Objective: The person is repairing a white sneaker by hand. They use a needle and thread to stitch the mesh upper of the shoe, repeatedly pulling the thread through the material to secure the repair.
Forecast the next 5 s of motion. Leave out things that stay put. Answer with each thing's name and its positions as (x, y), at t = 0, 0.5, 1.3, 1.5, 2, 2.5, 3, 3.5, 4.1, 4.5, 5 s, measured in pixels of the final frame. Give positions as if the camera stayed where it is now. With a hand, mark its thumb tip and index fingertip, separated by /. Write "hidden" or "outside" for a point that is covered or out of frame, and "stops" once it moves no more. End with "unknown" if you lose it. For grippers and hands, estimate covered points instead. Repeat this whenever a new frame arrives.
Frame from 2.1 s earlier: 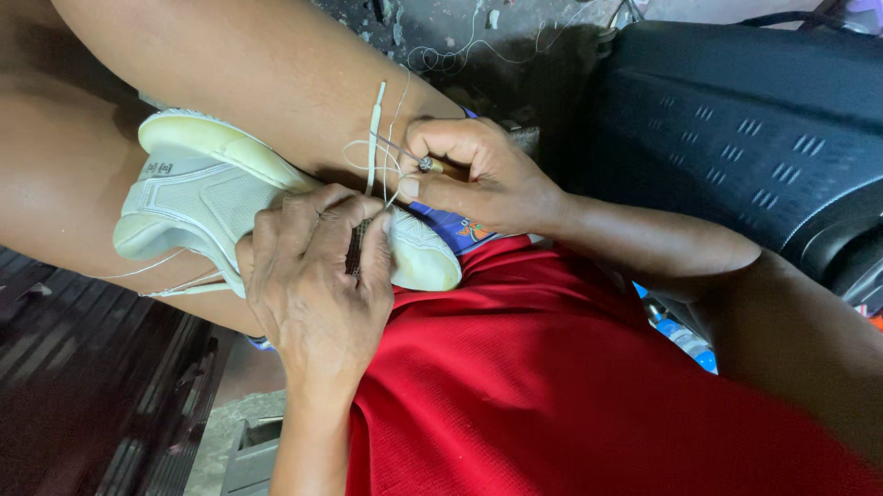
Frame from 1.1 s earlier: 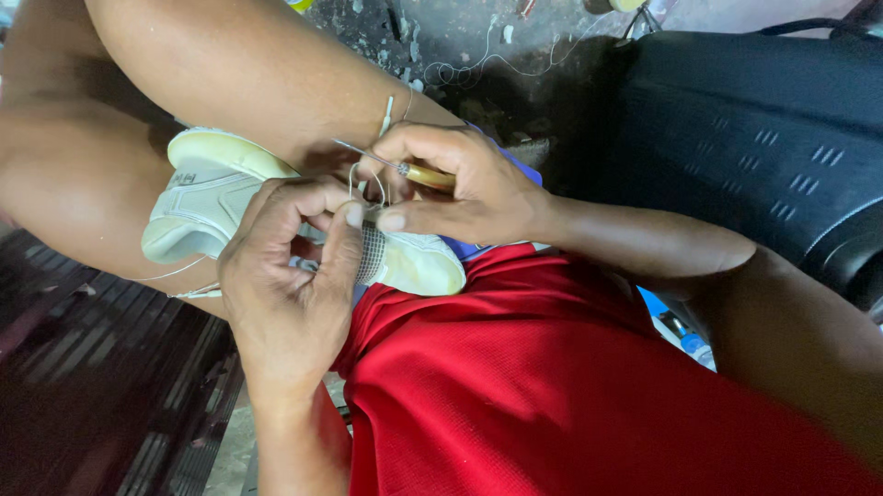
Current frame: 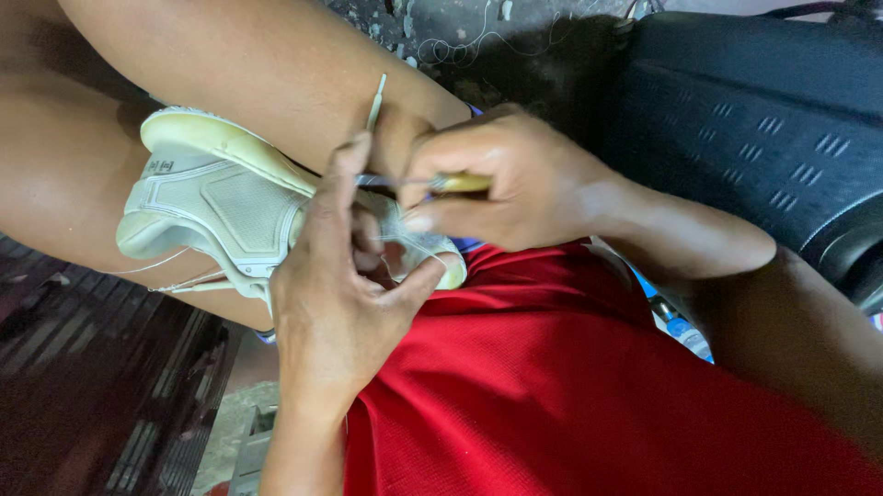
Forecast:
white sneaker: (265, 214) (254, 209) (264, 222) (265, 220) (267, 229) (272, 220) (281, 229) (288, 223) (275, 226) (260, 229) (265, 231)
wooden-handled stitching awl: (444, 183) (445, 188) (447, 195) (429, 212) (425, 213) (422, 213) (430, 214) (427, 206) (424, 214) (422, 220) (421, 208)
thin white thread: (407, 245) (403, 205) (398, 151) (405, 144) (164, 300) (156, 279) (186, 315) (159, 281) (155, 281) (141, 287) (144, 289)
left hand: (446, 265)/(348, 140) (452, 257)/(278, 126) (265, 284)/(241, 264) (281, 283)/(249, 294) (94, 301)/(97, 357) (288, 274)/(266, 271) (135, 315)/(151, 365) (242, 298)/(242, 284) (293, 281)/(273, 270) (289, 258)/(270, 261) (288, 282)/(269, 274)

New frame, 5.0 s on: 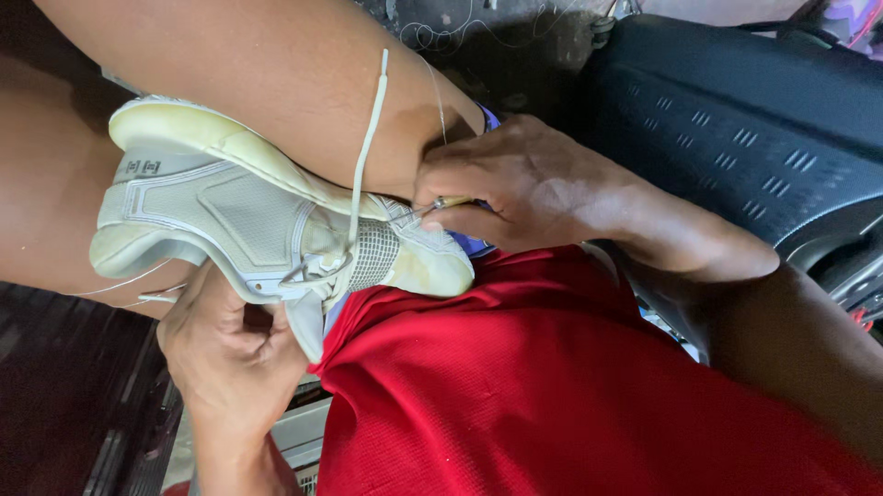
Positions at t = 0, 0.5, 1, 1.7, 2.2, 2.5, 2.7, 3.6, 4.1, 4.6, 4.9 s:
white sneaker: (273, 223) (274, 215) (276, 223) (268, 219) (274, 217) (268, 216) (267, 213) (254, 214) (251, 212) (262, 213) (257, 217)
wooden-handled stitching awl: (444, 203) (450, 162) (405, 175) hidden hidden hidden hidden hidden hidden hidden (412, 220)
thin white thread: (124, 285) (122, 282) (403, 100) (435, 169) (475, 114) stops
left hand: (296, 279)/(277, 270) (314, 262)/(276, 268) (308, 290)/(280, 287) (336, 266)/(327, 275) (323, 280)/(328, 258) (325, 278)/(322, 260) (324, 285)/(324, 260) (322, 280)/(328, 263) (342, 278)/(334, 254) stops
right hand: (431, 232)/(428, 208) (420, 197)/(442, 206) (358, 194)/(412, 200) (482, 112)/(458, 127) (469, 217)/(436, 206) (458, 224)/(419, 212) (465, 219)/(423, 208) (419, 239)/(400, 223) (396, 229)/(407, 212) (401, 231)/(373, 200) (417, 214)/(368, 215)

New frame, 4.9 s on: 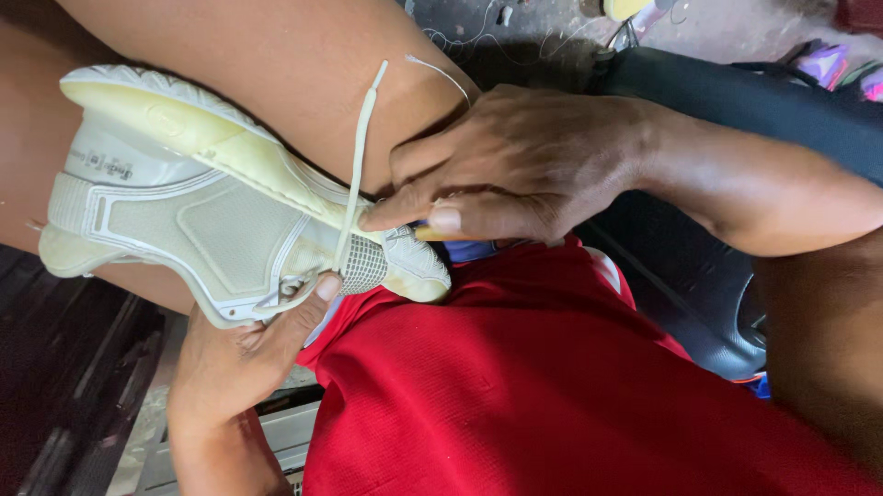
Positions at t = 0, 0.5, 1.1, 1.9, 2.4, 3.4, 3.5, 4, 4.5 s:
white sneaker: (248, 214) (258, 213) (254, 219) (258, 223) (280, 210) (251, 212) (241, 214) (234, 211) (231, 202)
wooden-handled stitching awl: (428, 233) (408, 239) (430, 230) (413, 232) (417, 229) hidden hidden hidden hidden
thin white thread: (453, 83) (453, 83) (119, 335) (432, 110) (40, 349) (62, 309) (99, 293) (102, 287) (100, 271)
left hand: (333, 287)/(326, 257) (337, 294)/(330, 264) (94, 357)/(105, 354) (183, 322)/(156, 315) (63, 339)/(47, 335) (202, 282)/(214, 286) (255, 281)/(246, 275) (290, 271)/(280, 234) (287, 269)/(277, 235)
right hand: (437, 228)/(378, 223) (426, 255)/(386, 231) (450, 244)/(433, 227) (422, 245)/(429, 228) (436, 237)/(432, 218) (419, 244)/(421, 230) (418, 246)/(418, 231) (414, 253)/(416, 227) (410, 252)/(412, 230)

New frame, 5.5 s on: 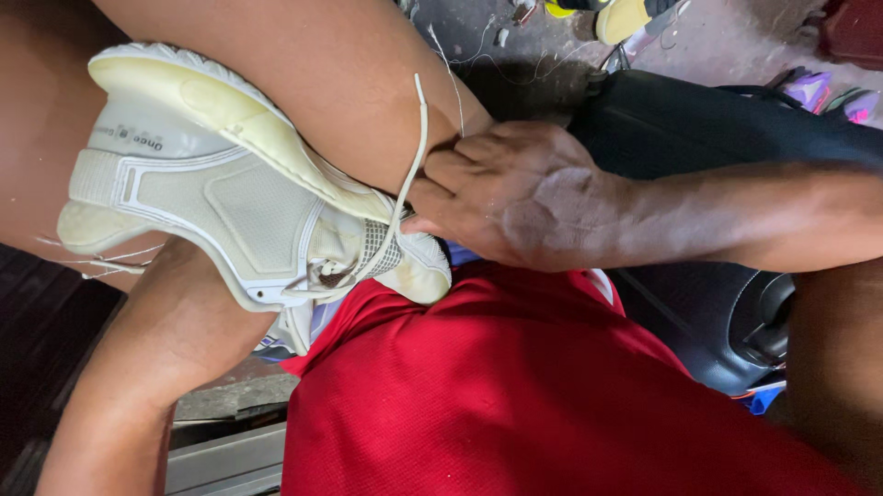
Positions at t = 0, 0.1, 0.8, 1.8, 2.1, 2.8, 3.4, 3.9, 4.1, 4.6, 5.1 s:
white sneaker: (262, 193) (260, 192) (251, 199) (303, 183) (318, 177) (318, 177) (261, 192) (259, 203) (256, 206) (251, 200) (254, 211)
wooden-handled stitching awl: hidden hidden (438, 180) (447, 191) (489, 175) (466, 192) (443, 210) (423, 223) hidden hidden hidden
thin white thread: (117, 258) (118, 258) (120, 260) (124, 328) (132, 333) (167, 226) (464, 111) stops
left hand: (297, 262)/(292, 243) (297, 262)/(294, 245) (292, 252)/(282, 213) outside outside (33, 379)/(33, 336) (383, 257)/(322, 217) (368, 258)/(347, 240) (367, 262)/(346, 246) (365, 265)/(344, 249) (247, 297)/(260, 258)
right hand: (420, 239)/(429, 188) (418, 239)/(436, 189) (443, 229)/(444, 177) (442, 249)/(436, 193) (465, 209)/(473, 199) (487, 164)/(466, 157) (469, 211)/(434, 203) (459, 222)/(420, 215) (455, 233)/(421, 223) (452, 247)/(406, 215) (415, 239)/(426, 221)

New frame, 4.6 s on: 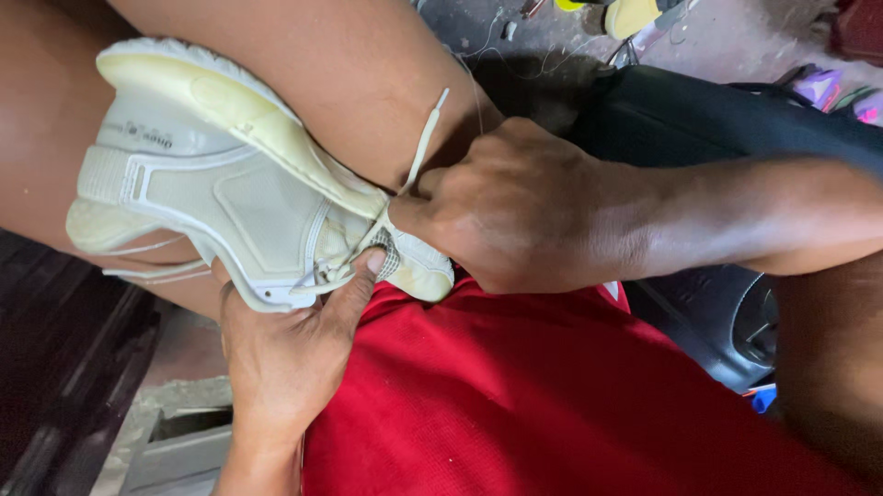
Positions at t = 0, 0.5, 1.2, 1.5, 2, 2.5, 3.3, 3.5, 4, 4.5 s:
white sneaker: (259, 193) (262, 203) (298, 180) (319, 176) (315, 176) (312, 178) (315, 167) (316, 172) (286, 177) (273, 181)
wooden-handled stitching awl: hidden hidden (469, 207) (477, 200) (472, 202) (479, 203) (484, 198) (477, 201) (448, 217) hidden
thin white thread: (476, 103) (476, 103) (135, 261) (139, 252) (107, 249) (199, 300) (141, 245) (120, 271) (124, 253) (121, 254)
left hand: (374, 261)/(353, 244) (254, 292)/(268, 252) (201, 270)/(192, 272) (214, 307)/(185, 295) (271, 286)/(246, 263) (167, 317)/(169, 328) (113, 293)/(105, 306) (46, 319)/(21, 308) (322, 248)/(320, 224) (299, 241)/(298, 217)
right hand: (464, 244)/(417, 210) (426, 235)/(438, 217) (446, 220)/(443, 209) (455, 221)/(449, 206) (448, 222)/(450, 205) (450, 218)/(442, 205) (458, 216)/(449, 202) (455, 217)/(449, 204) (434, 231)/(434, 220) (435, 229)/(420, 207)

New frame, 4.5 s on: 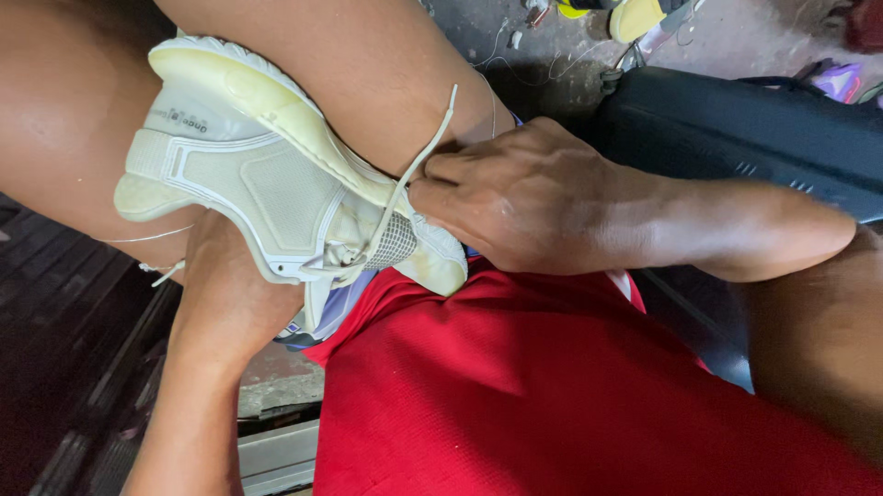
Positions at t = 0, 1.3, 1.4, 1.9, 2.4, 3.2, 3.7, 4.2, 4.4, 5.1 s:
white sneaker: (290, 176) (308, 183) (308, 174) (294, 179) (289, 184) (289, 177) (292, 178) (293, 179) (294, 186) (293, 176)
wooden-handled stitching awl: hidden (433, 210) (435, 208) (456, 205) hidden hidden hidden hidden hidden hidden
thin white thread: (149, 237) (194, 292) (116, 249) (144, 237) (164, 229) (176, 238) (177, 237) (166, 239) (170, 238) (178, 220)
left hand: (314, 230)/(314, 208) (172, 281)/(167, 280) (250, 269)/(248, 252) (314, 245)/(315, 218) (288, 235)/(296, 235) (262, 223)/(297, 230) (295, 225)/(297, 210) (319, 242)/(317, 203) (331, 242)/(322, 204) (333, 242)/(326, 207)
right hand: (445, 217)/(430, 196) (450, 222)/(456, 202) (452, 223)/(456, 201) (447, 220)/(442, 198) (443, 215)/(445, 207) (450, 220)/(450, 211) (455, 218)/(453, 210) (458, 221)/(458, 207) (461, 229)/(459, 214) (451, 224)/(457, 214)

